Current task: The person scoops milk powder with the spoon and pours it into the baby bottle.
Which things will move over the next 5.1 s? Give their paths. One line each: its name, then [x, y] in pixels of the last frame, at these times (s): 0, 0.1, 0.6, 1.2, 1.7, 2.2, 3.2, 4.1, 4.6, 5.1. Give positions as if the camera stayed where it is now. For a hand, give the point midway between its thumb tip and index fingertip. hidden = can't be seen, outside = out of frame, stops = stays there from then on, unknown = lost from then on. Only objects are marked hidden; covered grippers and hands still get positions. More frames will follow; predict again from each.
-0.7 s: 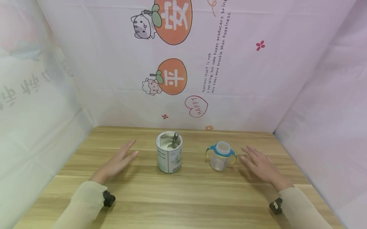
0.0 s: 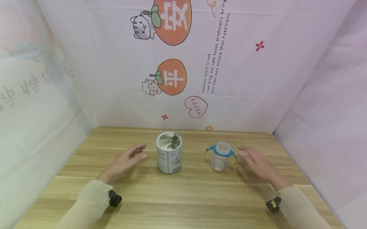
left hand: [149, 149] [150, 149] [158, 147] [166, 145] [170, 143] stops
right hand: [244, 150] [243, 150] [240, 145] [230, 141] [222, 141] [209, 141] [187, 136] [178, 135] [177, 136] [177, 139]

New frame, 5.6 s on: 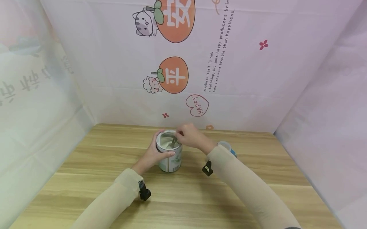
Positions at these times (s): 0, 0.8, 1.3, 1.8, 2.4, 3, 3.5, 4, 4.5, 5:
metal measuring spoon: [174, 141] [175, 139] [175, 136] [175, 136] [175, 136] [177, 132] [181, 129] [188, 128] [197, 130] [209, 134]
right hand: [181, 137] [187, 132] [189, 130] [189, 130] [189, 130] [193, 126] [197, 123] [203, 123] [211, 124] [224, 129]

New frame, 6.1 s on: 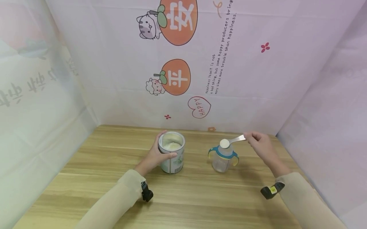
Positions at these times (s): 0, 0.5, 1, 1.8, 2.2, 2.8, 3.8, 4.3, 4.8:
metal measuring spoon: [232, 141] [235, 142] [234, 144] [231, 147] [230, 148] [230, 148] [230, 148] [231, 147] [233, 146]
right hand: [250, 138] [252, 140] [248, 142] [241, 147] [240, 149] [236, 152] [238, 152] [242, 148] [246, 146]

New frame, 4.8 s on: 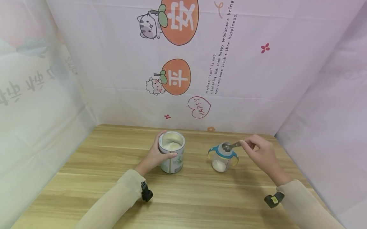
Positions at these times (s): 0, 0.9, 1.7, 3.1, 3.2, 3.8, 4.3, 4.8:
metal measuring spoon: [233, 146] [232, 143] [220, 135] [188, 132] [186, 133] [179, 139] [177, 141] [175, 144]
right hand: [246, 146] [248, 140] [236, 133] [203, 128] [200, 129] [189, 133] [184, 137] [182, 141]

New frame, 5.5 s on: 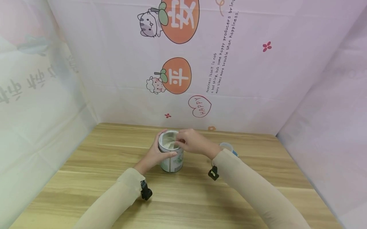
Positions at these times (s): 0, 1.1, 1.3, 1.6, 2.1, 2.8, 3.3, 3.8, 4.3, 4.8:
metal measuring spoon: [174, 144] [178, 143] [178, 142] [179, 141] [178, 137] [178, 139] [178, 139] [179, 136] [181, 134] [186, 133]
right hand: [180, 145] [188, 137] [189, 136] [191, 135] [191, 132] [190, 133] [190, 133] [193, 130] [196, 128] [202, 128]

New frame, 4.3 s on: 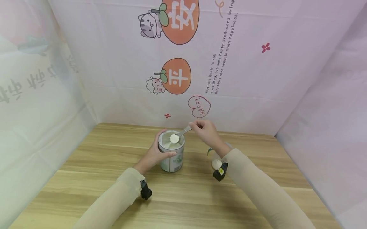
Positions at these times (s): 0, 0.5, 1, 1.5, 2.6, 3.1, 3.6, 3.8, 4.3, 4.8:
metal measuring spoon: [181, 134] [186, 133] [191, 132] [199, 130] [226, 137] [235, 140] [235, 142] [234, 143] [232, 145] [231, 146]
right hand: [196, 128] [201, 128] [206, 126] [214, 126] [244, 135] [251, 138] [251, 139] [250, 140] [246, 142] [241, 146]

